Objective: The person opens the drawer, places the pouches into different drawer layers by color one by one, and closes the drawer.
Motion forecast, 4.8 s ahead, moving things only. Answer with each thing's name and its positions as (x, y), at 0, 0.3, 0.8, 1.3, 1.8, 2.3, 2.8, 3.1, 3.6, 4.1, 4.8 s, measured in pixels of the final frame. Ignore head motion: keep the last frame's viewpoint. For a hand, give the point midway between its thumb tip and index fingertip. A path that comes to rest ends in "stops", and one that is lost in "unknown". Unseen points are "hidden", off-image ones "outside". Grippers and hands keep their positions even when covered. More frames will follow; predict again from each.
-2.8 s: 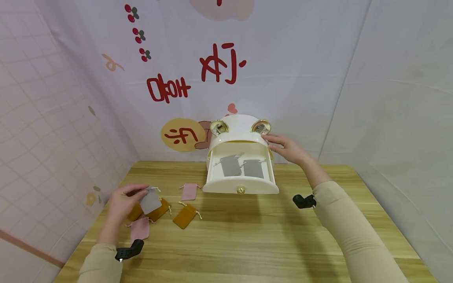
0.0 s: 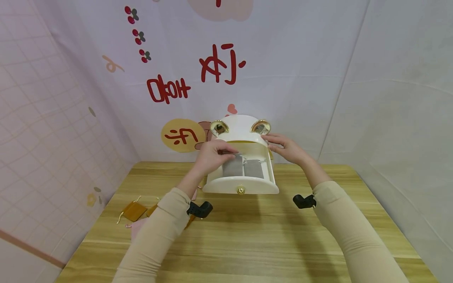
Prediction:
white arched drawer with gold knob: (241, 177) (241, 177) (241, 177) (241, 177) (241, 177) (241, 177) (240, 177) (240, 176) (241, 168) (242, 158) (241, 152)
left hand: (237, 154) (238, 151) (234, 158) (231, 166) (234, 183) (238, 195) (243, 196) (243, 193) (243, 177) (244, 162) (243, 154)

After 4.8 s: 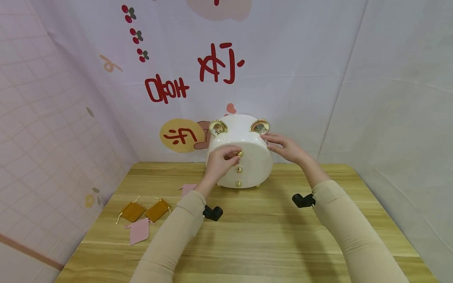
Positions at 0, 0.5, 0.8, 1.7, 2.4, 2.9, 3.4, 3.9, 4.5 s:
white rectangular drawer with gold knob: (240, 169) (240, 169) (240, 169) (240, 169) (240, 169) (240, 171) (240, 176) (240, 179) (240, 183)
left hand: (242, 154) (242, 156) (244, 162) (240, 173) (241, 171) (242, 175) (242, 183) (243, 190) (243, 195)

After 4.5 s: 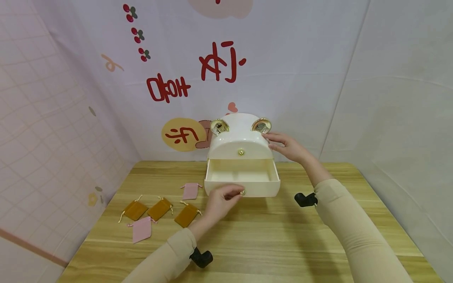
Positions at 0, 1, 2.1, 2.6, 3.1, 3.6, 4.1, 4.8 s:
left hand: (244, 194) (244, 204) (227, 211) (198, 210) (187, 206) (193, 207) stops

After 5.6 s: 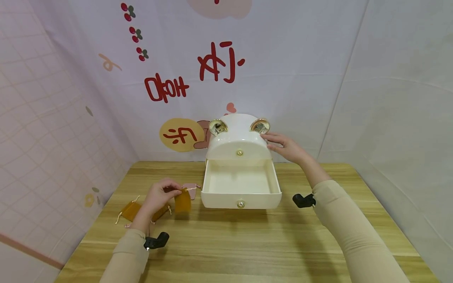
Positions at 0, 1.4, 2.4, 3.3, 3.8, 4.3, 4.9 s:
mustard drawstring pouch: (183, 201) (229, 172) (253, 184) stops
left hand: (181, 192) (228, 158) (247, 162) (205, 167) (184, 179) (172, 189) (168, 200)

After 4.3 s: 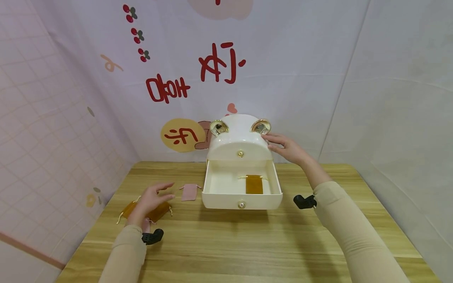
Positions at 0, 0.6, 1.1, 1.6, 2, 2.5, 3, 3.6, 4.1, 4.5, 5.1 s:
mustard drawstring pouch: (159, 211) (159, 211) (160, 211) (161, 211) (161, 211) (161, 212) (166, 205) (178, 194) (183, 187) (195, 180) (214, 174)
left hand: (173, 190) (169, 201) (166, 204) (166, 205) (166, 204) (164, 203) (168, 194) (179, 183) (184, 175) (196, 166) (214, 161)

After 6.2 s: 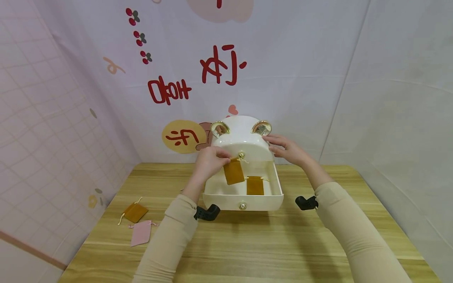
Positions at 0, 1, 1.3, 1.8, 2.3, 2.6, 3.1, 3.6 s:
mustard drawstring pouch: (234, 172) (236, 186) stops
left hand: (231, 158) (216, 164) (203, 166) (176, 178) (151, 188) (141, 195) (132, 204) (132, 209)

